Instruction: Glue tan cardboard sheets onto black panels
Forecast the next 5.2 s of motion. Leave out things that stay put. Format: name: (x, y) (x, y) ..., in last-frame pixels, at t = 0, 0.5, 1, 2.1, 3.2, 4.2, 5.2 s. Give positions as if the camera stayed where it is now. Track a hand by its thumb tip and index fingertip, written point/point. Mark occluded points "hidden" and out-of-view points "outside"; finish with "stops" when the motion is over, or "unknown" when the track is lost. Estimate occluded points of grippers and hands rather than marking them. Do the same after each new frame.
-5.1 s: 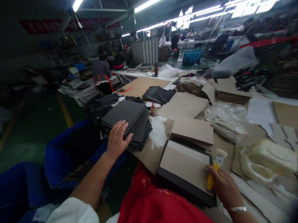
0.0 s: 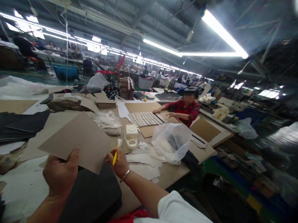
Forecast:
yellow-handled glue brush: (116, 153) (113, 157) (117, 167) (115, 167) (113, 157) (127, 148) (132, 170)
tan cardboard sheet: (78, 141) (72, 157) (82, 189) (84, 186) (81, 185) stops
left hand: (76, 149)/(70, 152) (57, 166)/(55, 165) outside outside (55, 221)/(66, 207) (73, 211)/(75, 210) (103, 190)/(105, 174)

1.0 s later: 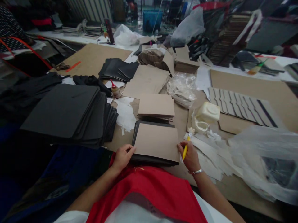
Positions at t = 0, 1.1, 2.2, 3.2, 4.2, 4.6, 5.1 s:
yellow-handled glue brush: (187, 146) (182, 142) (188, 135) (214, 137) (204, 161) (186, 148) (172, 123)
white translucent strip: hidden hidden hidden hidden (191, 157) (164, 147) (162, 154)
left hand: (135, 147)/(134, 152) (137, 146)/(133, 152) (139, 146)/(144, 143) (148, 149)/(147, 149) (173, 156)/(176, 144) (160, 140)/(157, 140) (147, 142)/(148, 143)
right hand: (179, 145)/(181, 145) (176, 143)/(177, 141) (178, 136)/(182, 132) (208, 134)/(203, 130) (194, 161)/(196, 157) (177, 150)/(180, 146) (169, 119)/(165, 122)

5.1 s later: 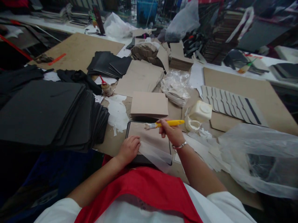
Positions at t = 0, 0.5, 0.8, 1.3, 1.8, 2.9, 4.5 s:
yellow-handled glue brush: (165, 124) (185, 130) (163, 138) (170, 141) (172, 124) (167, 122) (164, 132)
white translucent strip: (155, 155) (154, 157) (153, 149) (148, 139) (149, 128) (147, 127) (149, 130)
left hand: (139, 144)/(140, 145) (140, 142)/(141, 144) (142, 137)/(141, 139) (135, 133)/(134, 133) (134, 126)/(133, 126) (133, 126)/(131, 121) (141, 135)/(139, 135)
right hand: (161, 120)/(157, 123) (179, 127)/(179, 129) (159, 142)/(160, 137) (163, 147)/(165, 142) (165, 127)/(166, 123) (163, 127)/(161, 122) (162, 137)/(159, 134)

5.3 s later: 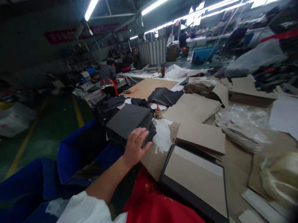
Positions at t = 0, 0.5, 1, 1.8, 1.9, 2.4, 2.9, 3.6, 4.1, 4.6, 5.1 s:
yellow-handled glue brush: hidden hidden (291, 218) (232, 182) (251, 185) (183, 171) (214, 165) (285, 213) (198, 125) (238, 130) (254, 179)
black panel: (129, 120) (130, 121) (144, 103) (191, 180) stops
left hand: (150, 145)/(149, 135) (133, 136)/(130, 129) (139, 150)/(147, 145) (171, 198)/(172, 190) (172, 195)/(173, 189) (194, 211)/(198, 205) (194, 213)/(198, 203) (208, 195)/(206, 187) (214, 163)/(210, 150) (207, 153)/(206, 147) (206, 152)/(203, 145)

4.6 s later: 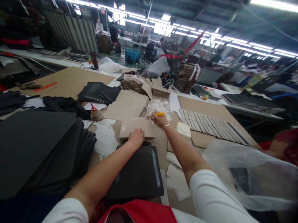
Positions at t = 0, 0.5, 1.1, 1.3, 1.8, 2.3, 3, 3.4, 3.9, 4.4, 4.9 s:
yellow-handled glue brush: (157, 115) (168, 147) (163, 139) (160, 139) (175, 167) (164, 170) (164, 168) (163, 167) (161, 165) (160, 166) (169, 164)
tan cardboard sheet: (137, 128) (137, 128) (130, 105) (133, 115) (142, 160) (136, 166) stops
left hand: (144, 139)/(143, 134) (143, 138)/(141, 133) (125, 113)/(125, 111) (128, 129)/(124, 123) (119, 165)/(118, 168) (115, 168)/(112, 175) (119, 168)/(113, 175) (118, 168)/(112, 174) (116, 169)/(111, 174) (116, 169)/(110, 174) (117, 170)/(108, 172)
right hand: (152, 114)/(152, 116) (163, 147)/(160, 143) (157, 137)/(157, 136) (154, 137)/(156, 136) (166, 168)/(169, 166) (158, 171)/(160, 169) (159, 170)/(159, 167) (158, 170)/(158, 166) (155, 171)/(157, 166) (156, 171)/(156, 166) (159, 169)/(164, 162)

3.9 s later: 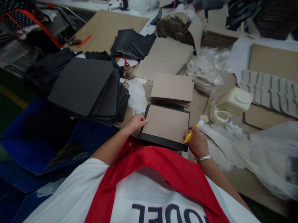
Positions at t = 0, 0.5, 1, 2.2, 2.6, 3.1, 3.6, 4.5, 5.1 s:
yellow-handled glue brush: (195, 130) (193, 131) (206, 130) (224, 143) (192, 143) (210, 145) (196, 129) (195, 109) (182, 117)
white translucent strip: (185, 154) (185, 154) (185, 154) (185, 154) (189, 157) (200, 142) (178, 130) (169, 111) (171, 112)
left hand: (149, 122)/(144, 124) (148, 122)/(144, 125) (149, 123)/(142, 122) (166, 134)/(167, 127) (166, 134)/(167, 127) (201, 136)/(194, 139) (169, 119)/(166, 119) (156, 108)/(151, 112) (168, 125)/(171, 114)
right hand: (187, 133)/(189, 129) (187, 134)/(187, 130) (192, 132)/(199, 128) (216, 138)/(212, 132) (190, 143)/(189, 139) (200, 144)/(200, 142) (184, 133)/(189, 129) (184, 112)/(188, 108) (178, 122)/(175, 118)

